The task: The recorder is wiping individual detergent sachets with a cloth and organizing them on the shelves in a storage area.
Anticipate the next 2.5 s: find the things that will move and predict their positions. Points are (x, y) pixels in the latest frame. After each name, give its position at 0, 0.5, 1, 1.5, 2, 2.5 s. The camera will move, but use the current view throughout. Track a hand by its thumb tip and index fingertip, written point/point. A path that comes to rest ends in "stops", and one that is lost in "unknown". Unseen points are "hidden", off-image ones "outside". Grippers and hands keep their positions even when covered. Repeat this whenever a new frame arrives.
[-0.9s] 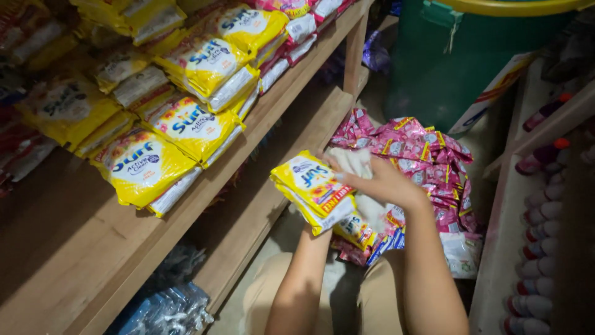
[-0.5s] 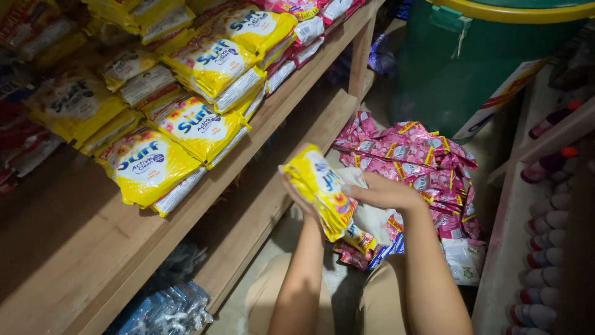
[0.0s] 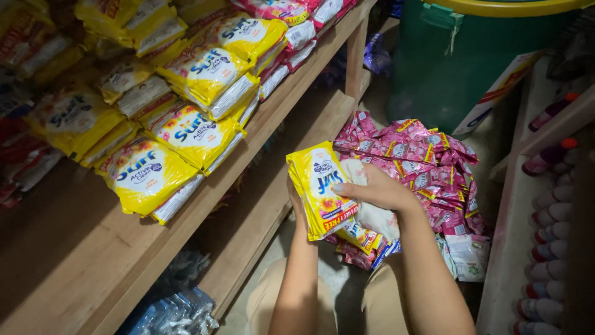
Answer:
bundle of yellow Surf sachets: (322, 189) (331, 177) (335, 180) (350, 174) (364, 150) (358, 140)
white cloth: (368, 200) (369, 178) (364, 152) (387, 186) (400, 175) (383, 192)
left hand: (288, 170)/(309, 161) (316, 161)/(329, 157) (325, 173)/(327, 159) (315, 167)/(322, 155) (350, 171)/(326, 145) (318, 166)/(317, 140)
right hand: (337, 192)/(329, 178) (352, 161)/(353, 159) (353, 155)/(359, 147) (356, 154)/(352, 149) (416, 143)/(407, 134) (388, 143)/(370, 139)

